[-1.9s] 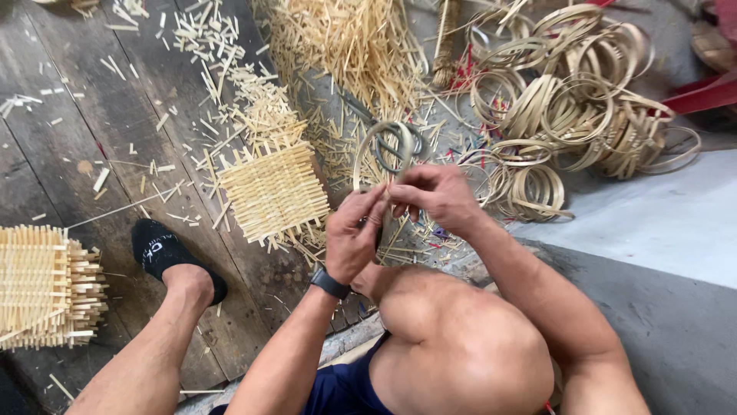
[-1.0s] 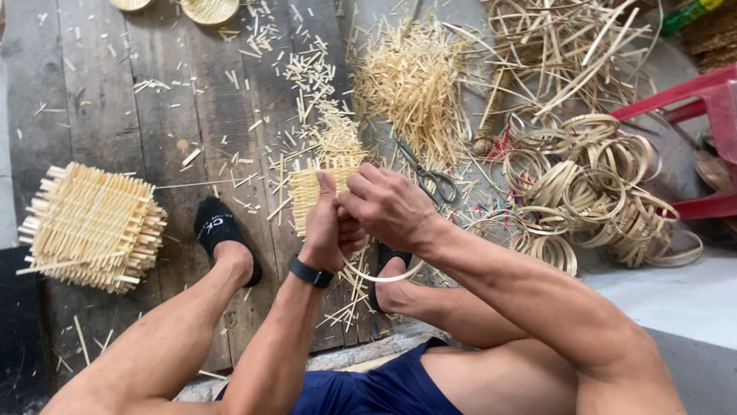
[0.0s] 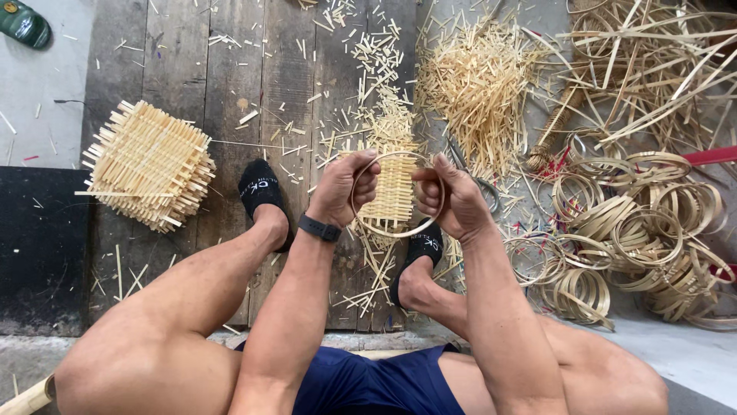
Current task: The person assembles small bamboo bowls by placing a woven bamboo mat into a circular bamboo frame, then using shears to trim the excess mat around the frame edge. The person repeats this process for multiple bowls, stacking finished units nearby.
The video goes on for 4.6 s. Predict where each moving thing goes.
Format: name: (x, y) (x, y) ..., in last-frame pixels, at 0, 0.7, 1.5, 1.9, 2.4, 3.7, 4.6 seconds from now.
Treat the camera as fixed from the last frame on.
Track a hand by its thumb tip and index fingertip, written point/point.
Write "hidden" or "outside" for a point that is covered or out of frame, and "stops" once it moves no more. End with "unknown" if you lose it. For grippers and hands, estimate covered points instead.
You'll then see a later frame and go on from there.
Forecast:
bamboo ring frame: (397, 194) (385, 193) (374, 199) (371, 194) (372, 197) (373, 206) (374, 208)
left hand: (370, 152)/(373, 172) (362, 167)/(363, 167) (344, 194)/(345, 187) (345, 191)/(342, 185) (345, 193)/(340, 190) (373, 170)/(373, 167) (373, 172)/(368, 175)
right hand: (441, 159)/(416, 179) (417, 187)/(416, 184) (402, 197)/(406, 192) (399, 189)/(403, 184) (398, 191)/(399, 188) (365, 228)/(360, 238) (389, 186)/(395, 197)

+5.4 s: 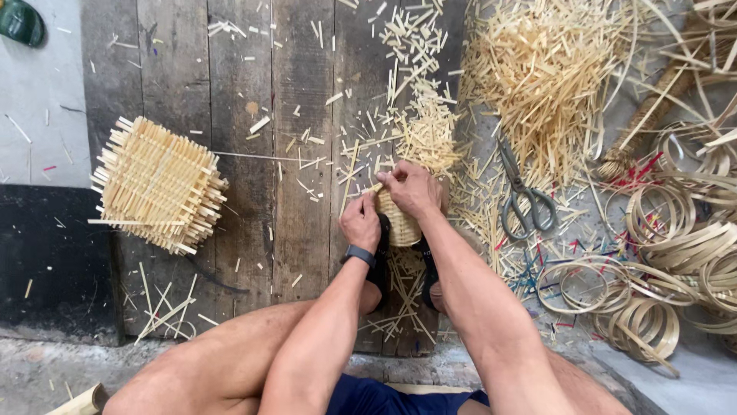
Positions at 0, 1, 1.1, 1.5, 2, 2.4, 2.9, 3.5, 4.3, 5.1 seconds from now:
bamboo ring frame: (398, 214) (391, 193) (385, 198) (381, 207) (405, 200) (405, 200) (405, 199) (418, 204) (417, 211) (414, 205)
woven bamboo mat: (398, 218) (396, 205) (391, 203) (392, 206) (410, 203) (410, 203) (408, 203) (422, 207) (420, 213) (417, 207)
metal shears: (519, 193) (519, 193) (519, 193) (511, 195) (507, 224) (491, 236) (497, 235) (491, 221) (477, 210) (482, 214)
small grey-brown block: hidden (395, 182) (383, 198) (378, 203) (409, 199) (411, 199) (411, 198) (425, 207) (426, 215) (417, 209)
left hand: (371, 190)/(369, 191) (381, 213)/(395, 206) (375, 224)/(383, 213) (401, 227)/(386, 187) (412, 225)/(416, 190) (415, 222)/(412, 192) (415, 223)/(413, 190) (417, 227)/(430, 193) (431, 230)/(434, 202) (432, 229)/(429, 198)
right hand: (378, 176)/(393, 182) (546, 219)/(552, 214) (516, 223)/(523, 215) (501, 225)/(521, 208) (474, 241)/(479, 247) (462, 252)/(471, 266) (472, 252)/(485, 262) (499, 237)/(510, 236) (482, 231)/(499, 218) (493, 227)/(502, 221)

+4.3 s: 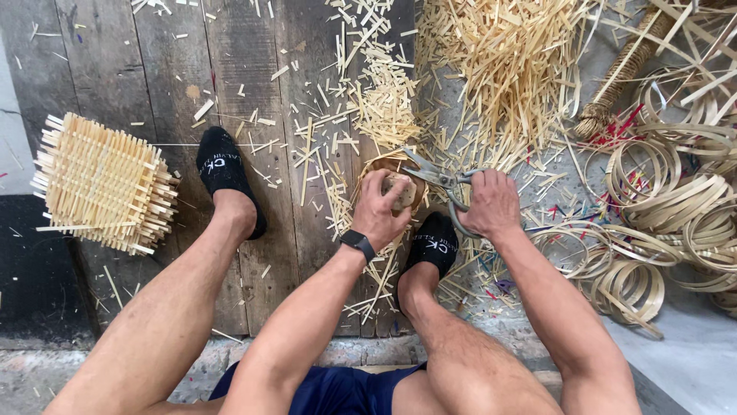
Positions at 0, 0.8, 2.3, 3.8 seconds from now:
metal shears: (447, 183) (453, 187) (444, 177) (434, 174)
small grey-brown block: (398, 191) (388, 186) (390, 182) (383, 183)
left hand: (405, 207)/(405, 177) (407, 206)/(400, 173) (373, 202)/(391, 165) (399, 201)/(373, 159)

